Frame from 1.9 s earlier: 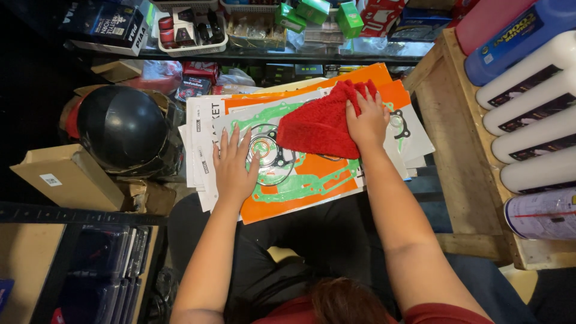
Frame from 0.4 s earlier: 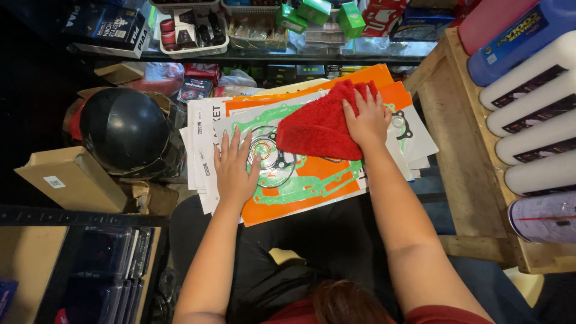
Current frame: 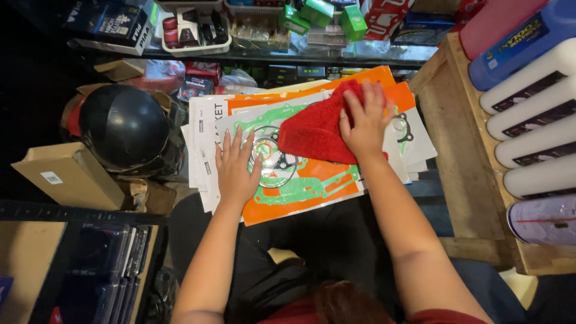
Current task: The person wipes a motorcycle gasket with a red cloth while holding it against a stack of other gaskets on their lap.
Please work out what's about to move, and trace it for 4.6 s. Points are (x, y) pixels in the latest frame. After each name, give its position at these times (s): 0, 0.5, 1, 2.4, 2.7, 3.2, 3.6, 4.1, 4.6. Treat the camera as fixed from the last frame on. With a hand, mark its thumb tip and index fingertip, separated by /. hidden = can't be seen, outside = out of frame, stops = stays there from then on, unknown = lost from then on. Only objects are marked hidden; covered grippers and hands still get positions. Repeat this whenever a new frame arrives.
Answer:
red cloth: (326, 128) (335, 119) stops

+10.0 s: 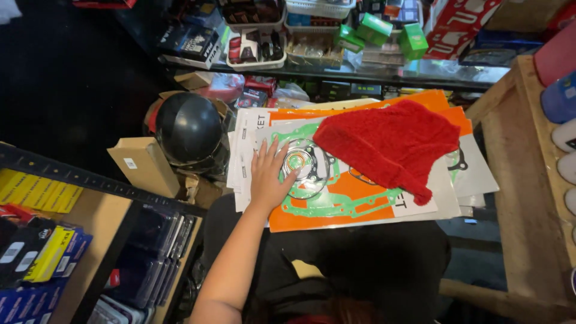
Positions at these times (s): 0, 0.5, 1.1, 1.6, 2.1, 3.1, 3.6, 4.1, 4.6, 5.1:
red cloth: (389, 144) (389, 144) (389, 144) (378, 147) (439, 136) stops

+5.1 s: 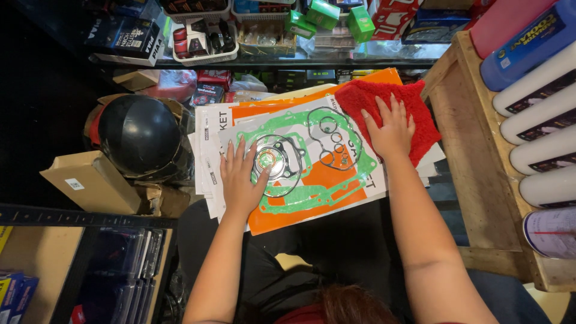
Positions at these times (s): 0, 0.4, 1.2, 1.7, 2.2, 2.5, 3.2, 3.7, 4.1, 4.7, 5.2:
red cloth: (393, 114) (394, 114) (393, 114) (394, 114) (395, 114) (395, 114) (395, 115) (395, 115) (341, 136) (391, 113) (316, 130)

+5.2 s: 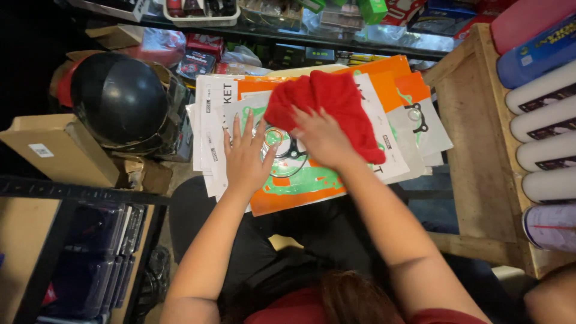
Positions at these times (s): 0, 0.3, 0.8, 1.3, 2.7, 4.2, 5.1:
red cloth: (324, 112) (309, 136) (376, 131) (319, 163) (342, 102) (303, 108) (282, 122)
left hand: (275, 144)/(264, 120) (275, 146)/(262, 118) (275, 142)/(261, 116) (279, 142)/(260, 116) (277, 146)/(260, 118) (270, 148)/(240, 118) (235, 132)/(220, 111)
right hand: (298, 133)/(296, 126) (272, 159)/(268, 135) (341, 152)/(353, 126) (284, 214)/(286, 179) (305, 111)/(310, 90) (285, 110)/(281, 95) (254, 147)/(247, 110)

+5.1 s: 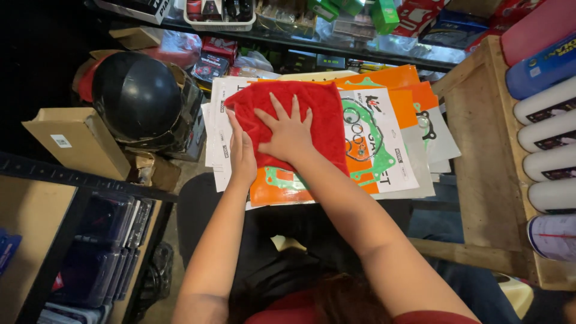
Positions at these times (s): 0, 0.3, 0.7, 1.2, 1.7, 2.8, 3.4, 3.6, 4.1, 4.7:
red cloth: (290, 123) (285, 121) (315, 111) (361, 117) (333, 162) (363, 146) (344, 130) stops
left hand: (244, 132)/(230, 111) (263, 135)/(249, 110) (280, 141)/(259, 113) (279, 141)/(263, 116) (279, 140)/(264, 116) (277, 141)/(264, 117) (290, 159)/(290, 141) (357, 275)/(356, 272) (373, 296)/(380, 299) (287, 293)/(291, 288)
right hand: (261, 148)/(256, 111) (264, 125)/(259, 103) (307, 102)/(312, 87) (359, 117)/(361, 98) (304, 184)/(315, 151) (339, 148)/(359, 126) (327, 112)/(336, 92) (327, 111)/(340, 90) stops

